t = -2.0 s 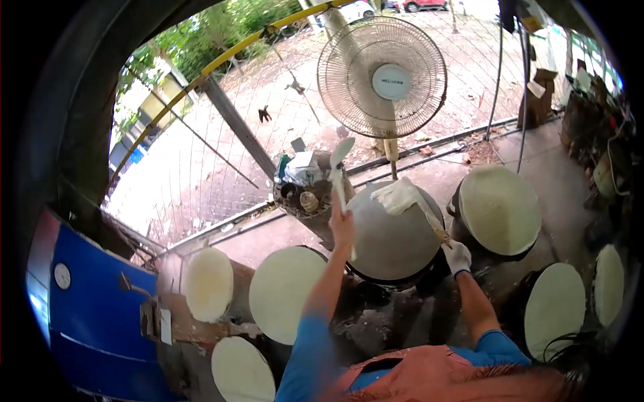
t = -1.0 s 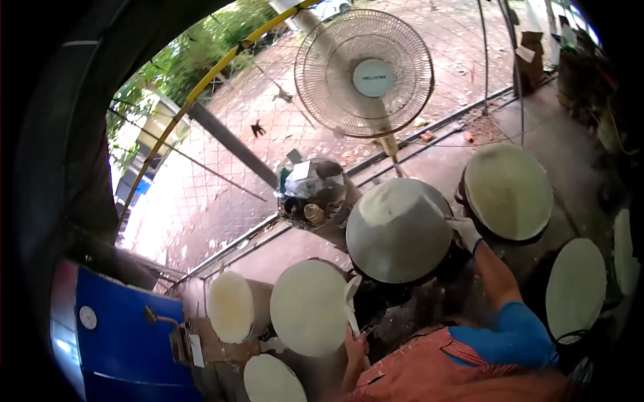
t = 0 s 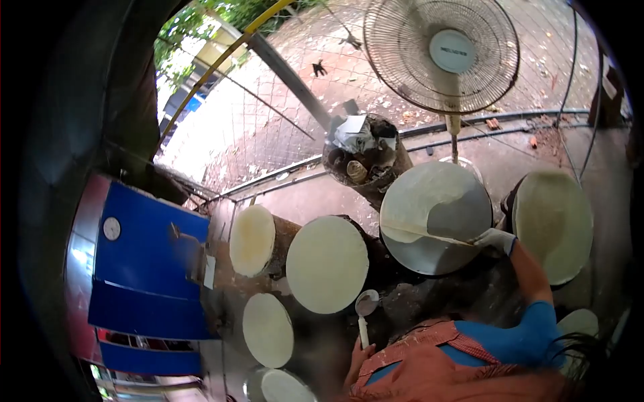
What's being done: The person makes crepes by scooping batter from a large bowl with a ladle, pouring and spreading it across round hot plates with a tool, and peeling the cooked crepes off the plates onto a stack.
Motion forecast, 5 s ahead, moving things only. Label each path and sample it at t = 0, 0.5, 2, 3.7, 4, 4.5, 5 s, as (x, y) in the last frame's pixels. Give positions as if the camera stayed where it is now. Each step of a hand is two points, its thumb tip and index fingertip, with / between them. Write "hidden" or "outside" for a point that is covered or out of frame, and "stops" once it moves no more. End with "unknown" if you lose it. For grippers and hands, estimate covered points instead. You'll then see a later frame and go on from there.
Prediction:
metal ladle with pale handle: (362, 320) (361, 330) (323, 348) (347, 316) (349, 316) (389, 264) (390, 300)
long wooden spreader stick: (431, 236) (440, 238) (432, 278) (444, 253) (477, 221) (484, 250) (430, 283)
left hand: (374, 344)/(364, 332) (373, 354)/(363, 341) (323, 369)/(322, 376) (353, 336)/(348, 342) (353, 329)/(348, 337) (397, 273)/(390, 274) (389, 304)/(392, 308)
right hand: (473, 240)/(469, 235) (479, 234)/(474, 231) (437, 306)/(443, 300) (457, 282)/(457, 277) (485, 257)/(489, 253) (489, 286)/(493, 282) (451, 325)/(459, 316)

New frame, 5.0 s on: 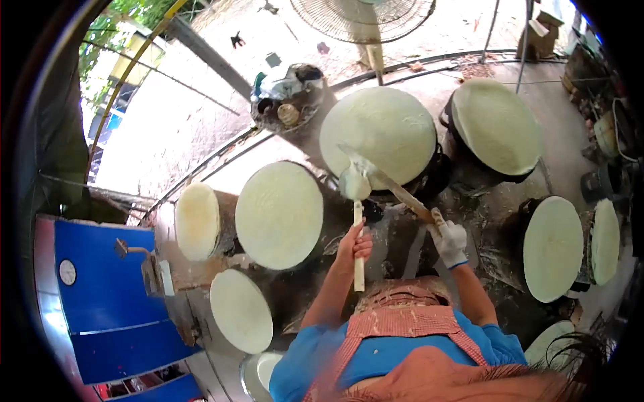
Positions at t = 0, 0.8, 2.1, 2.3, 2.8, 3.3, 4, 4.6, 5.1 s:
metal ladle with pale handle: (358, 216) hidden (526, 236) (508, 251) (440, 275) (426, 269) (472, 255) (502, 243) (402, 334)
long wooden spreader stick: (394, 188) (443, 101) (613, 283) (596, 266) (515, 209) (519, 217) hidden (606, 262) (493, 192)
large round pale crepe: (552, 248) (552, 248) (552, 248) (552, 248) (552, 248) (556, 250) (625, 238) (606, 243) hidden
left hand: (358, 221)/(363, 224) (420, 194)/(425, 203) (516, 254)/(526, 253) (499, 262)/(511, 261) (429, 285)/(443, 286) (414, 279)/(428, 280) (459, 270)/(470, 270) (491, 268)/(499, 265) (406, 341)/(412, 340)
right hand: (432, 227)/(438, 212) (476, 137)/(478, 134) (600, 280)/(594, 287) (587, 277)/(587, 282) (528, 251)/(538, 247) (529, 261)/(538, 260) unknown

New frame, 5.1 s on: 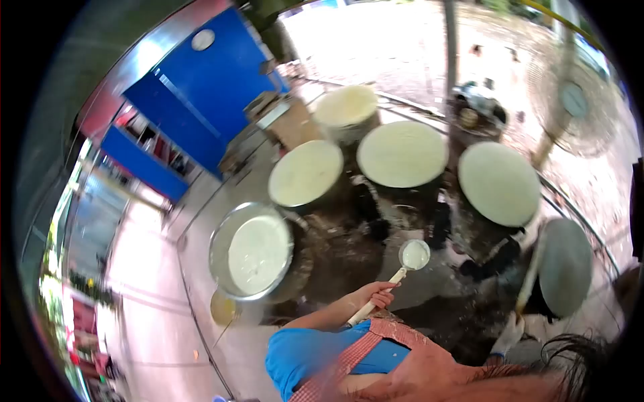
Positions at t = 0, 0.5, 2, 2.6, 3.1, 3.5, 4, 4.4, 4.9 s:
metal ladle with pale handle: (397, 276) (284, 271) (269, 243) (268, 224) (243, 255) (261, 279) (158, 229) (166, 238) (228, 230)
long wooden spreader stick: (530, 276) (351, 188) (292, 51) (380, 82) (275, 187) (268, 249) (198, 205) (202, 220) (268, 228)
large round pale crepe: (306, 173) (306, 173) (309, 99) (346, 107) stops
left hand: (392, 285)/(397, 288) (286, 279)/(291, 274) (276, 254)/(281, 255) (276, 235)/(280, 233) (250, 261)/(253, 260) (264, 275)/(263, 280) (158, 230)/(160, 239) (172, 247)/(173, 256) (228, 235)/(226, 240)
right hand: (514, 316)/(517, 316) (376, 211)/(384, 206) (307, 70)/(312, 71) (373, 104)/(379, 109) (292, 174)/(296, 171) (279, 242)/(285, 234) (222, 207)/(219, 197) (232, 225)/(237, 223) (293, 238)/(299, 237)

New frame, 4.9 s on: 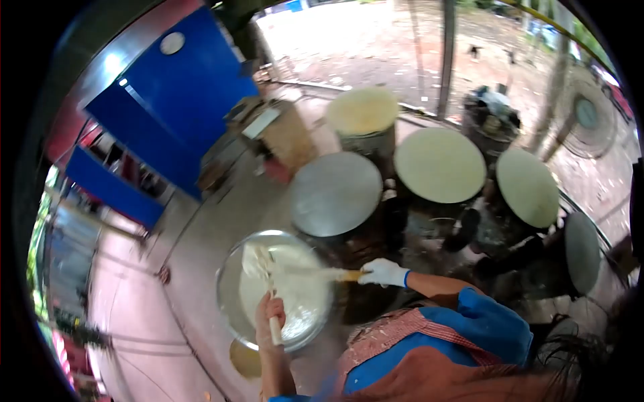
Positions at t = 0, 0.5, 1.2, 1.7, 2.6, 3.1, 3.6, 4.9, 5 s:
metal ladle with pale handle: (269, 286) (323, 184) (283, 141) (297, 246) (306, 279) (315, 308) (315, 318) (282, 340) (281, 338)
long wooden spreader stick: (322, 273) (399, 172) (365, 169) (327, 185) (344, 156) (323, 183) (328, 200) (358, 221) (339, 243)
left hand: (270, 294)/(270, 301) (329, 195)/(327, 201) (298, 167)/(284, 153) (304, 267)/(293, 251) (325, 295)/(308, 289) (338, 320)/(327, 316) (339, 327)/(331, 326) (296, 363)/(297, 355) (297, 362)/(298, 346)
right hand: (364, 282)/(364, 277) (436, 206)/(439, 201) (380, 189)/(381, 187) (352, 203)/(353, 201) (366, 173)/(370, 176) (359, 177)/(362, 179) (363, 183)/(365, 184) (375, 252)/(379, 249) (366, 256)/(371, 252)

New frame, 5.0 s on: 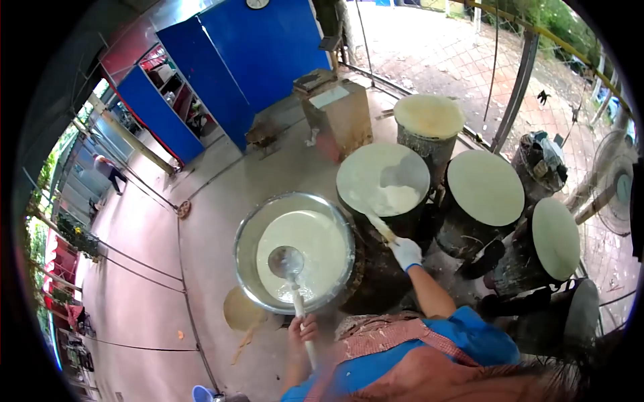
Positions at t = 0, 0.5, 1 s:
metal ladle with pale handle: (295, 291) (315, 278) (339, 265)
long wooden spreader stick: (377, 223) (412, 198) (424, 164)
left hand: (301, 321)/(308, 304) (319, 301)/(323, 291) (345, 285)/(344, 293)
right hand: (399, 242)/(403, 242) (427, 227)/(429, 224) (431, 183)/(433, 183)

